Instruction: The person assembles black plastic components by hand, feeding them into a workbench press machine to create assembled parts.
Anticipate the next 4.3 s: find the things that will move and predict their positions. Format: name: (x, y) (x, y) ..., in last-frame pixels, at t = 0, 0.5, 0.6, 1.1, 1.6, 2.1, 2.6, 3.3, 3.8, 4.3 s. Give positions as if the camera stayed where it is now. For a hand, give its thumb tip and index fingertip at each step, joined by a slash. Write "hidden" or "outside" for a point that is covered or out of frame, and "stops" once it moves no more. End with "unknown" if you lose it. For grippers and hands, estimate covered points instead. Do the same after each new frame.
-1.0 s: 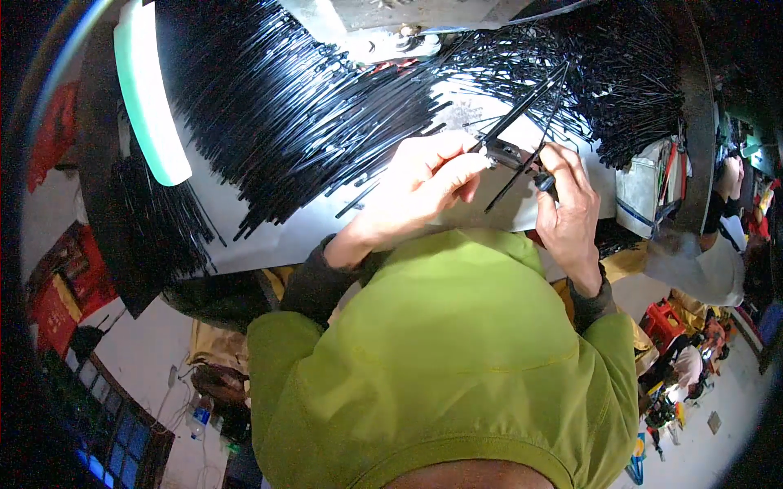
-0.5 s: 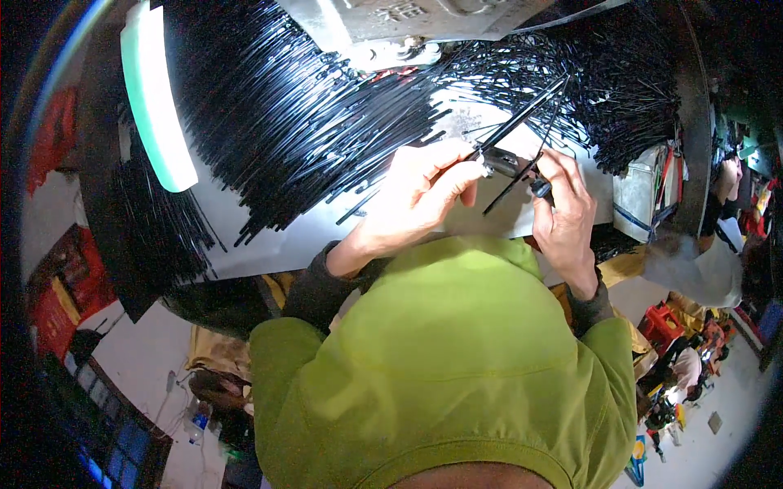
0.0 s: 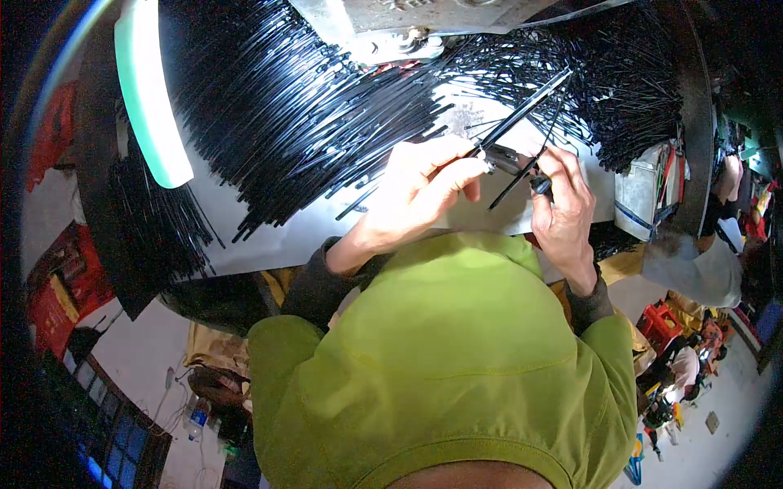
dark metal pliers: (513, 165) (497, 170) (496, 171) (501, 171) (515, 181) (605, 239) (661, 181) hidden hidden hidden
black hinged umbrella rib assembly: (514, 119) (497, 121) (489, 127) (502, 139) (512, 130) (551, 146) (588, 155) (533, 126) (490, 130) (464, 97)
left hand: (478, 167)/(472, 187) (469, 170)/(468, 184) (463, 172)/(463, 187) (474, 183)/(471, 200) (491, 189)/(492, 192) (532, 175)/(528, 199) (559, 182)/(552, 211) (504, 164)/(511, 182) (446, 124)/(454, 135) (427, 116)/(437, 134)
right hand: (544, 185)/(534, 147) (525, 191)/(532, 161) (524, 194)/(529, 160) (515, 185)/(529, 169) (543, 208)/(549, 184) (617, 268)/(626, 240) (669, 213)/(685, 199) (500, 140)/(486, 142) (525, 185)/(534, 167) (549, 109)/(521, 104)

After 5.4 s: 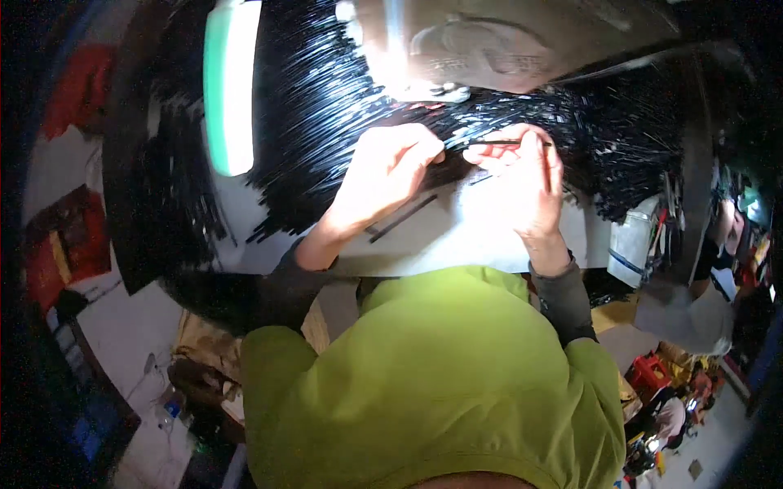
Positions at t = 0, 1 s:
black hinged umbrella rib assembly: (462, 143) (430, 79)
left hand: (443, 147)/(443, 159) (370, 84)/(388, 75)
right hand: (537, 136)/(515, 130) (528, 86)/(499, 74)

